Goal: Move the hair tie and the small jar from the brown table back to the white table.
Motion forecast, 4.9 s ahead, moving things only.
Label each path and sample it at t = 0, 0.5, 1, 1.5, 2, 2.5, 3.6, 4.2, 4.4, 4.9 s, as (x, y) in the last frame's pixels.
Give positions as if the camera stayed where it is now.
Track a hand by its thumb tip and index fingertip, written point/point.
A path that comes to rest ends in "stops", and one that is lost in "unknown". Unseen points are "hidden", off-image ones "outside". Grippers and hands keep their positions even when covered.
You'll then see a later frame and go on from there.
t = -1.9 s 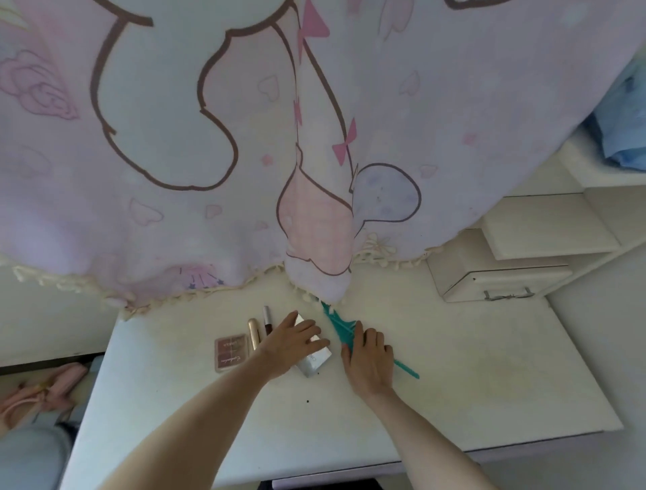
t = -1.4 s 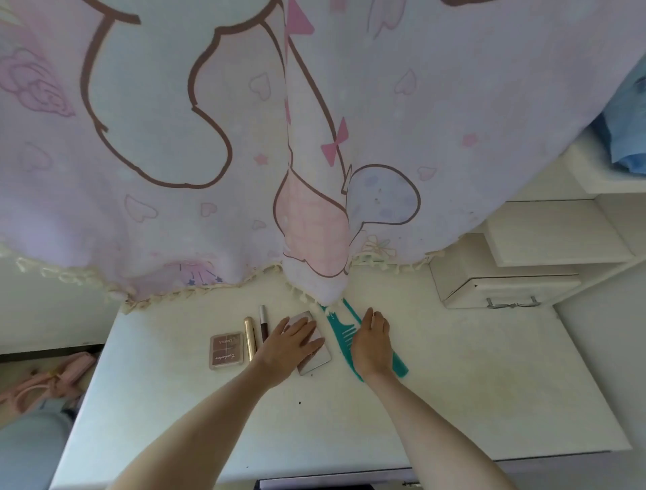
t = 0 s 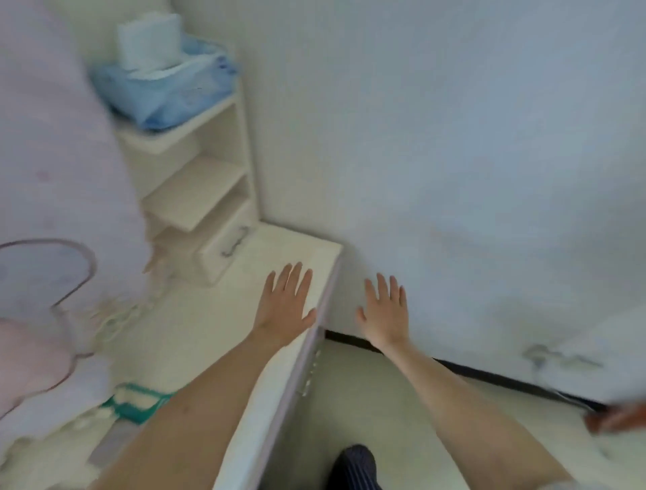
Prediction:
beige and yellow hair ties: hidden outside outside outside outside outside outside outside outside (443, 397)
left hand: (316, 302)/(308, 263) outside outside outside outside outside outside outside outside (448, 393)/(425, 402)
right hand: (358, 301)/(368, 273) outside outside outside outside outside outside outside outside (454, 349)/(464, 349)

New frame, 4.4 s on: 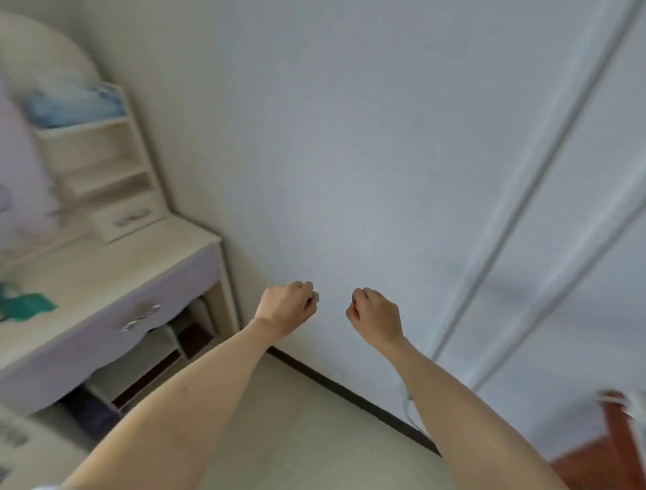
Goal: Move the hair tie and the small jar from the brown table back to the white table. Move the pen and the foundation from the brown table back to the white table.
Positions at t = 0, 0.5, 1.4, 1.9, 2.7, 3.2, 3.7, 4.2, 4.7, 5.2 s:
beige and yellow hair ties: (316, 296) (111, 290) (52, 267) (60, 275) hidden hidden hidden hidden hidden hidden
left hand: (315, 291)/(302, 298) (108, 285)/(99, 291) (49, 264)/(41, 270) (61, 288)/(60, 276) (69, 266)/(67, 258) (155, 223)/(165, 212) (289, 208)/(317, 204) (510, 404)/(563, 382) outside outside
right hand: (358, 310)/(361, 310) (172, 283)/(172, 281) (84, 265)/(80, 264) (82, 280)/(76, 274) (100, 258)/(103, 255) (182, 232)/(195, 218) (311, 230)/(345, 222) outside outside outside

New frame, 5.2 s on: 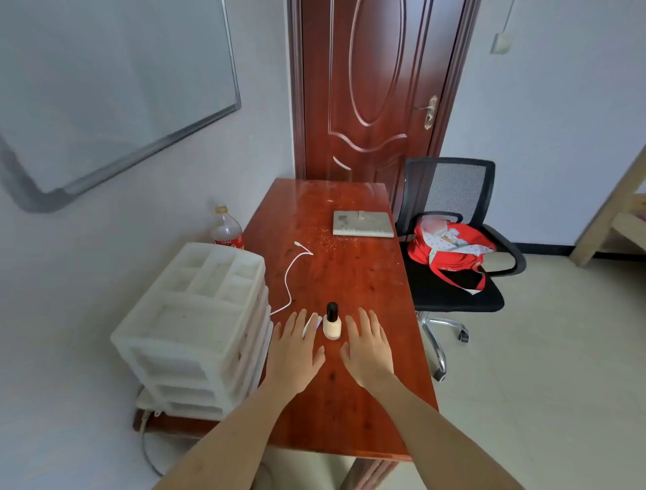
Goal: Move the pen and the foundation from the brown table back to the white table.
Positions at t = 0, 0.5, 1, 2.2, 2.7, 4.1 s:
blue and white pens: (314, 322) (315, 325) (320, 340) outside hidden hidden
foundation bottle with black cap: (332, 322) (332, 322) (341, 326) outside hidden hidden
left hand: (323, 346)/(316, 312) (317, 337)/(310, 319) (313, 342)/(308, 330) outside unknown
right hand: (343, 336)/(348, 309) (328, 331)/(341, 314) (334, 332)/(337, 333) outside unknown

